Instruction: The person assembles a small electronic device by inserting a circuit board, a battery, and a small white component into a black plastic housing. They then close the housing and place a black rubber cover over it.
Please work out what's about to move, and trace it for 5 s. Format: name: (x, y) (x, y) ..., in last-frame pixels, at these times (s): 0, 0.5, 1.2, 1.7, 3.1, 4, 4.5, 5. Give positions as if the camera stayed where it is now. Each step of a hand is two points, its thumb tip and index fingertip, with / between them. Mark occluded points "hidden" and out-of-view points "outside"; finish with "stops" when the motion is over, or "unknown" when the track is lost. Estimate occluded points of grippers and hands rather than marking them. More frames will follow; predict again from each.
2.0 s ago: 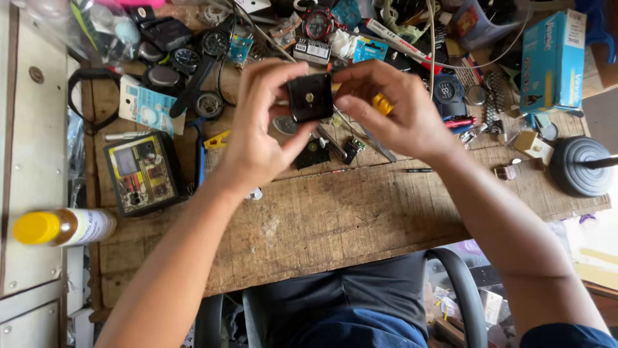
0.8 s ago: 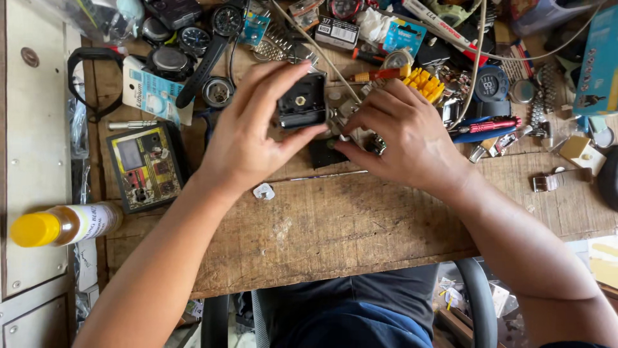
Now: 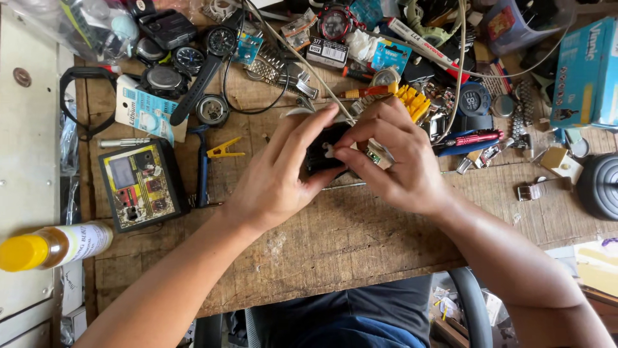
black square plastic housing: (326, 150) (329, 155) (264, 105) (268, 109) (300, 125) (323, 153) stops
white plastic gear with shaft: (328, 150) (304, 133) (265, 105) (267, 109) (300, 126) hidden hidden hidden
small white plastic gear: hidden hidden (318, 149) hidden (341, 129) (318, 149) stops
left hand: (340, 170)/(330, 111) (342, 170)/(341, 121) (295, 117)/(241, 61) (298, 121)/(255, 68) (329, 146)/(288, 84) (347, 177)/(321, 104) (353, 179)/(322, 105) (345, 173)/(317, 102)
right hand: (341, 153)/(342, 146) (332, 151)/(355, 137) (321, 150)/(325, 143) (333, 144)/(326, 141) (353, 124)/(353, 123) (328, 151)/(323, 145) (331, 153)/(326, 146) (340, 151)/(323, 148)

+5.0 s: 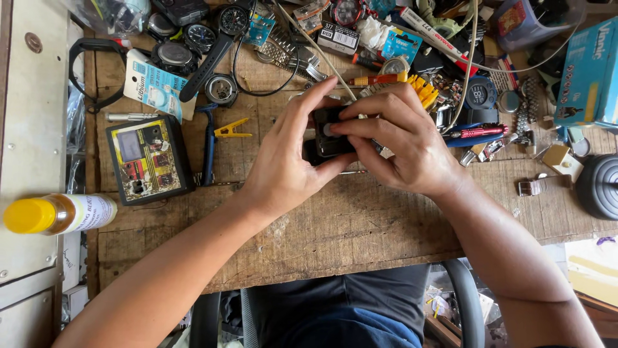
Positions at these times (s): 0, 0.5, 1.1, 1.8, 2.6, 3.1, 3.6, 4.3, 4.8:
black square plastic housing: (333, 131) (332, 128) (333, 129) (299, 91) (308, 98) (330, 124) stops
white plastic gear with shaft: hidden hidden hidden (300, 91) (309, 99) (331, 122) hidden hidden hidden
small white plastic gear: (328, 129) (327, 127) (328, 127) (289, 92) (299, 99) (324, 121) stops
translucent plastic gear: hidden hidden hidden hidden (361, 111) (348, 118) (335, 124) stops
left hand: (354, 156)/(333, 81) (347, 150)/(330, 81) (350, 150)/(333, 81) (327, 109)/(281, 44) (334, 120)/(298, 54) (350, 152)/(332, 79) (347, 155)/(337, 82) (342, 149)/(332, 77) (345, 149)/(333, 78)
right hand: (352, 131)/(336, 128) (355, 136)/(339, 131) (358, 135)/(337, 122) (329, 144)/(335, 139) (377, 112)/(380, 105) (346, 123)/(358, 100) (340, 131)/(344, 124) (338, 138)/(334, 133) (353, 132)/(341, 121)

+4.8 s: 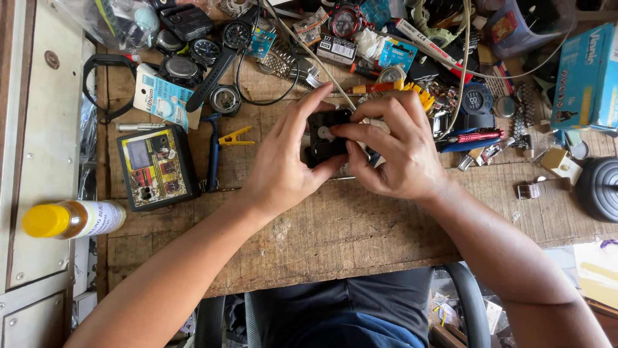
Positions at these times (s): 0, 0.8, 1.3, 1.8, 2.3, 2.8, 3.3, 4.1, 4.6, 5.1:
black square plastic housing: (329, 134) (330, 135) (323, 124) (305, 104) (305, 103) (306, 104) (306, 104) (320, 120) (339, 136) (340, 142)
white plastic gear with shaft: hidden hidden (324, 124) (306, 105) (306, 104) (307, 105) (308, 105) (321, 120) (339, 135) (343, 141)
small white plastic gear: (323, 131) (323, 133) (315, 122) (297, 104) (295, 103) (298, 104) (298, 105) (312, 119) (331, 132) (337, 136)
small circuit board with black coil: (375, 153) (375, 153) (375, 153) (375, 153) (375, 153) (382, 150) (382, 153) (394, 144) (391, 128) (380, 135)
left hand: (343, 155)/(329, 87) (344, 153)/(331, 89) (348, 149)/(318, 79) (329, 124)/(295, 61) (329, 123)/(294, 61) (330, 123)/(297, 62) (331, 123)/(298, 62) (345, 145)/(312, 75) (353, 166)/(338, 85) (352, 172)/(348, 93)
right hand: (350, 139)/(338, 128) (353, 140)/(333, 127) (387, 119)/(367, 117) (367, 128)/(368, 121) (394, 134)/(380, 131) (393, 154)/(371, 145) (380, 162)/(372, 146) (392, 154)/(396, 137) (387, 138)/(393, 117) (376, 144)/(382, 123)

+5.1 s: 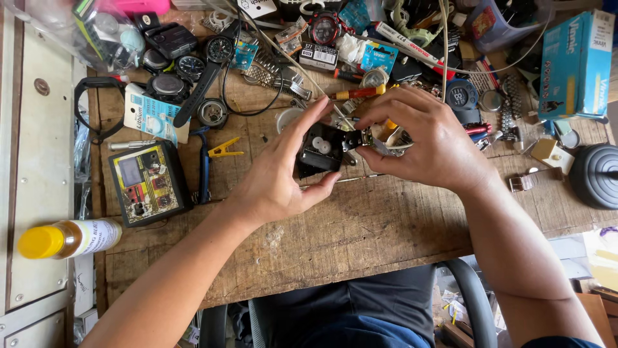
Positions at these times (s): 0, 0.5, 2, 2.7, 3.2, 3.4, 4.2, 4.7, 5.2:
black square plastic housing: (322, 148) (322, 143) (322, 150) (324, 149) (306, 141) (306, 140) (320, 152) (321, 153) (312, 146)
white plastic gear with shaft: (324, 147) (321, 142) hidden hidden (305, 141) hidden hidden hidden hidden
small white plastic gear: (318, 142) (314, 141) hidden hidden (297, 138) (301, 135) hidden hidden hidden
small circuit board with black coil: (356, 139) (347, 137) (328, 148) (339, 141) (356, 119) (353, 123) (347, 168) (344, 158) (336, 148)
left hand: (336, 177)/(324, 100) (339, 169)/(315, 98) (339, 163)/(320, 107) (343, 169)/(327, 109) (326, 165)/(321, 114) (324, 164)/(326, 123) (346, 177)/(348, 158) (344, 171)/(340, 160) (336, 154)/(329, 141)
right hand: (358, 148)/(361, 127) (343, 146)/(350, 123) (330, 156)/(332, 135) (341, 151)/(345, 125) (370, 124)/(359, 123) (367, 128)/(357, 125) (359, 169)/(348, 136) (354, 155)/(346, 154) (349, 155)/(346, 146)

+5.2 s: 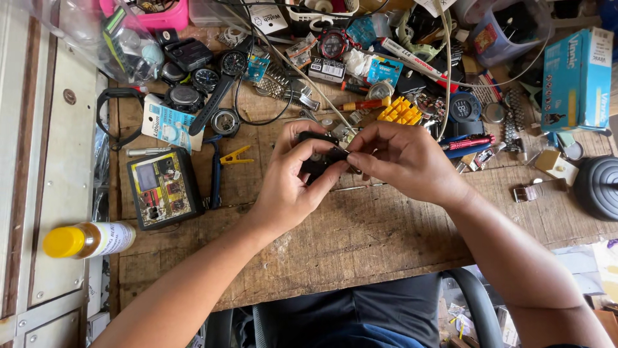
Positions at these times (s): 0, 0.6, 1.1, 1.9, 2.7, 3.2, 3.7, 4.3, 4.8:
black square plastic housing: (320, 155) (325, 160) (328, 161) (284, 128) (284, 127) (288, 128) (294, 132) (296, 133) (311, 143)
white plastic gear with shaft: hidden hidden hidden (284, 129) (283, 128) (287, 128) (293, 133) (297, 134) (311, 143)
small white plastic gear: hidden (318, 155) (320, 155) (274, 127) (274, 127) (278, 126) (285, 130) (289, 131) (303, 141)
small circuit board with black coil: (343, 157) (341, 160) (341, 160) (393, 146) (367, 170) stops
left hand: (343, 162)/(337, 150) (340, 181)/(321, 105) (343, 180)/(325, 105) (311, 136)/(273, 87) (310, 136)/(277, 88) (313, 136)/(285, 90) (321, 143)/(290, 93) (327, 147)/(294, 96) (341, 162)/(315, 109)
right hand: (355, 163)/(352, 154) (351, 158)/(349, 150) (351, 157)/(350, 149) (376, 142)/(382, 133) (371, 181)/(379, 167) (378, 146)/(374, 139) (345, 139)/(338, 123) (358, 138)/(358, 131) (361, 138)/(353, 128)

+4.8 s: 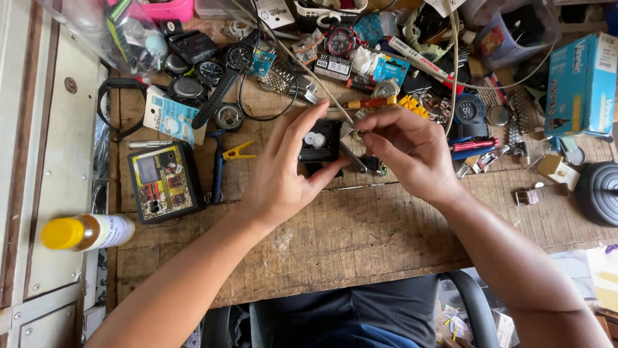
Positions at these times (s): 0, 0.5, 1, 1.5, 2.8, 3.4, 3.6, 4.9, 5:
black square plastic housing: (319, 140) (320, 141) (317, 140) (314, 147) (316, 149) (316, 154) (320, 156) (326, 160) (328, 160)
white plastic gear with shaft: (319, 140) (320, 141) (317, 140) (313, 147) (311, 150) (312, 152) hidden hidden hidden
small white plastic gear: (310, 138) (311, 139) (308, 138) (303, 148) (304, 152) hidden hidden hidden hidden
tiny clear plastic component: (356, 134) (352, 138) (349, 139) (342, 141) (334, 144) hidden hidden hidden hidden
left hand: (348, 161)/(324, 106) (348, 161)/(326, 107) (348, 162)/(321, 103) (350, 166)/(316, 104) (339, 156)/(321, 112) (337, 155)/(325, 117) (337, 153)/(329, 122) (342, 157)/(338, 129) (343, 156)/(340, 131)
right hand: (368, 137)/(360, 127) (365, 139)/(371, 128) (361, 142)/(364, 136) (354, 146)/(352, 140) (345, 151)/(347, 144) (339, 152)/(344, 151) (337, 153)/(348, 154) (343, 155)/(354, 158) (341, 156)/(353, 159)

